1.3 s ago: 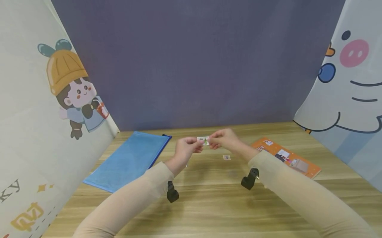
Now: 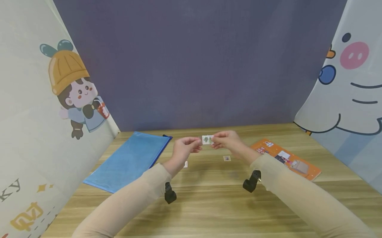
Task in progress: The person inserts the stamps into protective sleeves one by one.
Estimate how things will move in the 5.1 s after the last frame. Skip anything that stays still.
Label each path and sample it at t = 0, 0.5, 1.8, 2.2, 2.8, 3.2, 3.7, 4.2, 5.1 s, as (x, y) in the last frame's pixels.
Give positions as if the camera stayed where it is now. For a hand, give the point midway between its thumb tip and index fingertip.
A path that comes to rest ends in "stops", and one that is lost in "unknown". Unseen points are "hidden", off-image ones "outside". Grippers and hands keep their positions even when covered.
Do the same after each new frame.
white stamp with green print in clear sleeve: (208, 140) (207, 141) (206, 142) (205, 142) (205, 142) (204, 141) (203, 144) (204, 148) (203, 156)
left hand: (202, 141) (202, 141) (202, 142) (202, 142) (201, 143) (200, 143) (200, 145) (201, 148) (200, 158)
right hand: (213, 139) (214, 141) (212, 142) (212, 142) (213, 142) (211, 139) (210, 142) (211, 146) (209, 156)

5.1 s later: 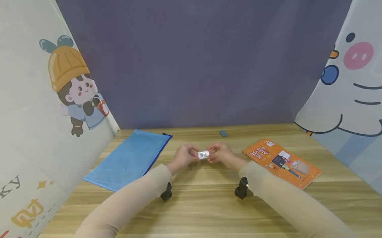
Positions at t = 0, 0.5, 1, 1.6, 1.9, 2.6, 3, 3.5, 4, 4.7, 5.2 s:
small pinkish stamp: (227, 158) (227, 158) (227, 158) (227, 158) (227, 158) (227, 158) (227, 158) (228, 157) (228, 157) (228, 156) (225, 149)
small clear protective sleeve: (233, 174) (233, 174) (233, 174) (233, 174) (233, 174) (233, 174) (233, 174) (233, 174) (233, 175) (229, 171) (221, 155)
left hand: (201, 157) (203, 161) (204, 163) (204, 163) (202, 161) (216, 161) (226, 169) (233, 174) (232, 178) (230, 174) (222, 158)
right hand: (209, 155) (211, 159) (212, 161) (212, 160) (215, 154) (227, 149) (229, 153) (229, 155) (229, 156) (229, 157) (226, 149)

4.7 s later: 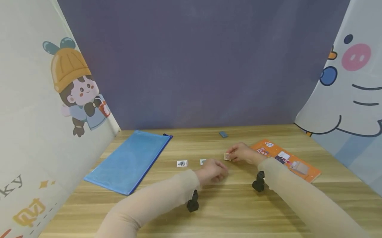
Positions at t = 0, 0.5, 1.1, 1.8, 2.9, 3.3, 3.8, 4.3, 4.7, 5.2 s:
small pinkish stamp: (227, 156) (225, 149) (217, 139) (210, 132) (208, 131) stops
small clear protective sleeve: (228, 171) (220, 155) (206, 143) (202, 139) (203, 138) (203, 137) (203, 136) stops
left hand: (230, 174) (221, 159) (208, 145) (203, 136) (204, 134) stops
right hand: (229, 158) (226, 150) (219, 139) (212, 133) (210, 131) (209, 133) stops

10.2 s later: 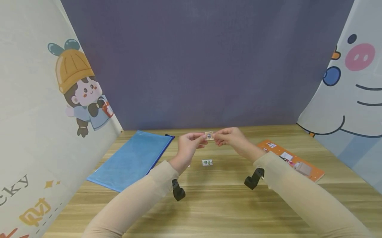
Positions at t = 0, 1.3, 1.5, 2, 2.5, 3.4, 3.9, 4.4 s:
small pinkish stamp: (209, 136) (211, 139) (213, 140) (218, 144) (225, 150) (228, 160) stops
small clear protective sleeve: (209, 136) (211, 139) (213, 140) (218, 144) (225, 150) (228, 160) stops
left hand: (207, 136) (210, 138) (211, 138) (217, 144) (225, 151) (229, 162) stops
right hand: (215, 137) (218, 138) (218, 139) (224, 142) (230, 149) (232, 160) stops

